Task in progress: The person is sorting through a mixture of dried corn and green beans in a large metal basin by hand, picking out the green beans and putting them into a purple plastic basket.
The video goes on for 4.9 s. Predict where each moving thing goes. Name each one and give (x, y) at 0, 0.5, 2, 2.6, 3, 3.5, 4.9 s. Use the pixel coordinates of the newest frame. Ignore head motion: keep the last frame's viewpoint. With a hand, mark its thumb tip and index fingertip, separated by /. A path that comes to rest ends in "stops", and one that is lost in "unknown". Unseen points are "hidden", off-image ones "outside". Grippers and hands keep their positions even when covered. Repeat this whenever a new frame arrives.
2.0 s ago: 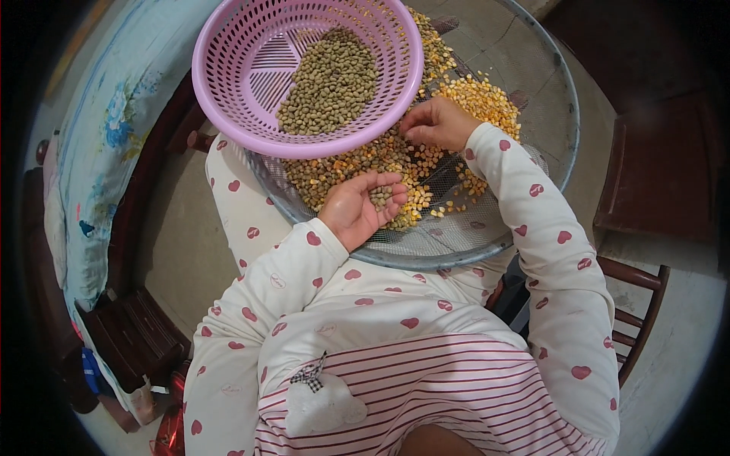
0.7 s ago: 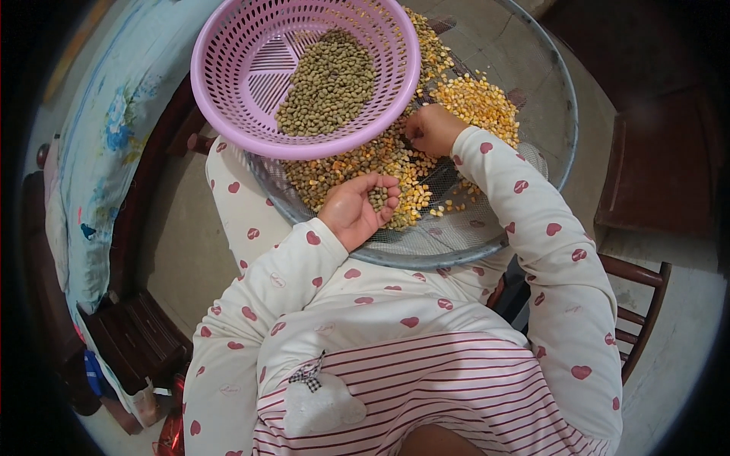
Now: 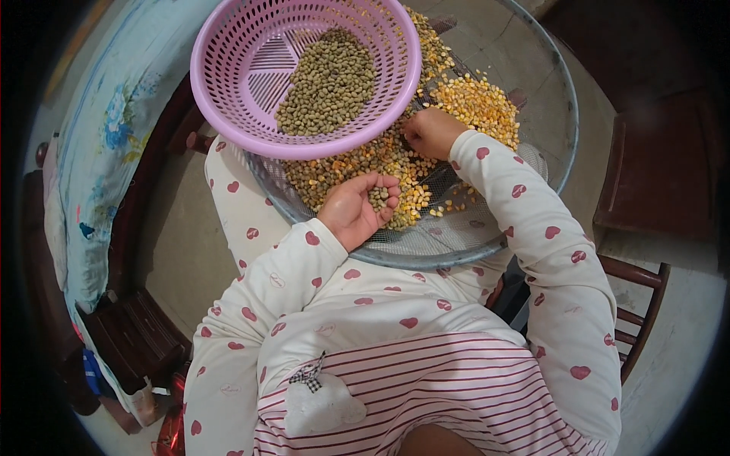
right hand: (418, 144)/(414, 139) (417, 143)/(415, 142) (415, 139)/(409, 134) (427, 145)/(423, 141) (418, 142)/(411, 136) (409, 153)/(404, 151) (421, 151)/(416, 148)

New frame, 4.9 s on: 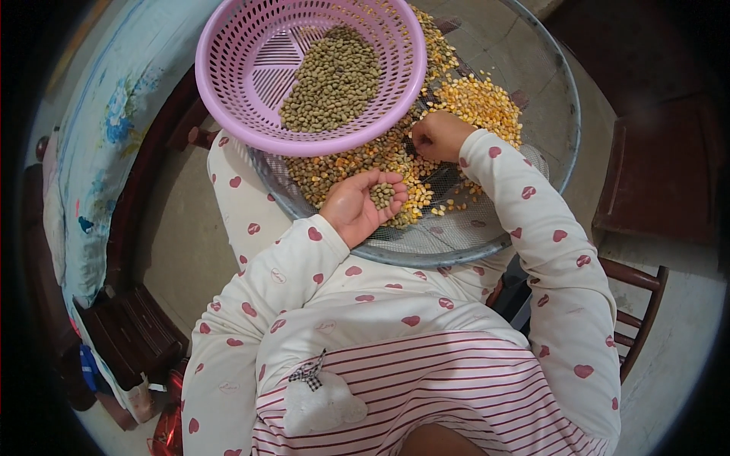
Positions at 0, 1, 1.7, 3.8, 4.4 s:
right hand: (423, 150)/(418, 147) (407, 155)/(401, 152) (411, 148)/(406, 145) (414, 148)/(408, 145) (425, 146)/(421, 144)

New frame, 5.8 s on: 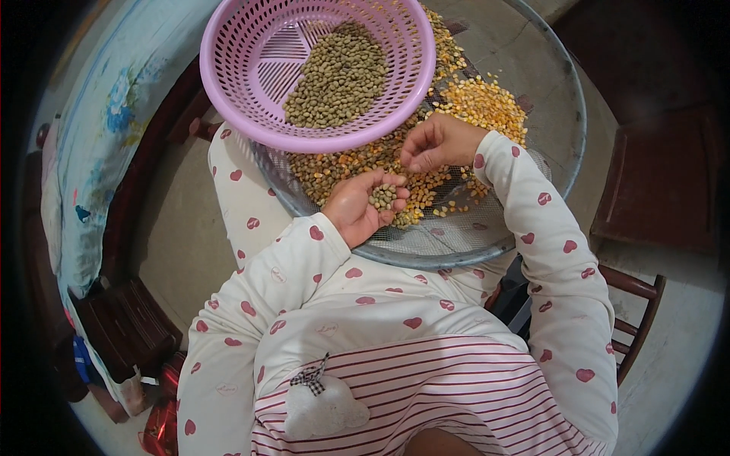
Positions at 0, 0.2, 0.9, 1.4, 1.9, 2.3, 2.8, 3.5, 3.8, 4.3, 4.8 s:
right hand: (416, 167)/(409, 168) (421, 150)/(412, 140) (412, 166)/(408, 166) (425, 154)/(418, 149) (420, 158)/(412, 150) (427, 153)/(422, 147) (416, 157)/(413, 153) (415, 155)/(414, 151) (427, 151)/(421, 148) (419, 153)/(412, 147) (414, 169)/(408, 166)

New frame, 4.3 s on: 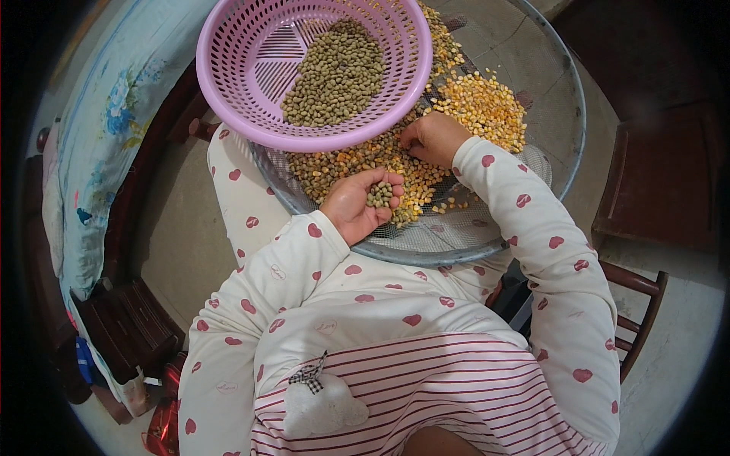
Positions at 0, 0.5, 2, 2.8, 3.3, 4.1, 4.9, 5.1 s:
right hand: (418, 150)/(411, 144) (413, 166)/(407, 163) (426, 141)/(423, 138) (436, 160)/(429, 153) (454, 166)/(446, 157) (428, 163)/(425, 160) (420, 182)/(411, 176) (418, 181)/(411, 178)

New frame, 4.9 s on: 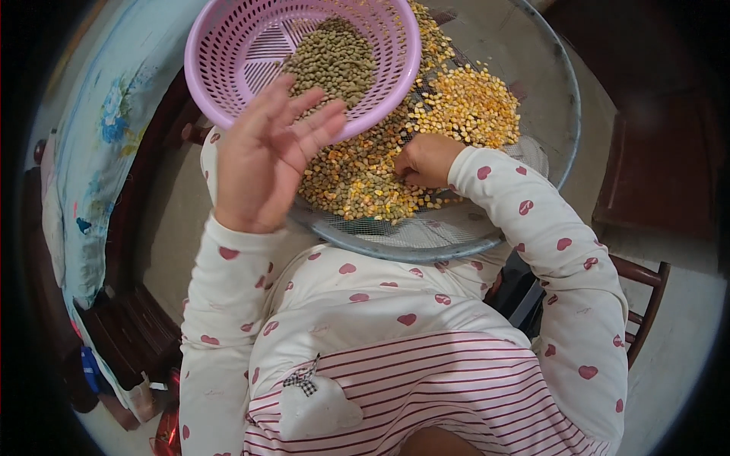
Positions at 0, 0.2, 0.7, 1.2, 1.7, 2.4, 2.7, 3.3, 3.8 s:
small handful of green beans: hidden hidden (391, 168) (363, 191) stops
left hand: (282, 91)/(305, 84) (349, 150)/(373, 154) (365, 162)/(390, 172) (357, 164)/(376, 171) (360, 163)/(381, 170) (361, 166)/(376, 171) (362, 167)/(377, 172) (363, 165)/(385, 172) (360, 164)/(384, 173)
right hand: (414, 178)/(405, 172) (413, 177)/(405, 174) (401, 174)/(399, 169) (422, 163)/(417, 162) (406, 175)/(402, 163) (434, 179)/(425, 169) (442, 153)/(435, 148) (409, 170)/(403, 165) (417, 171)/(410, 167)

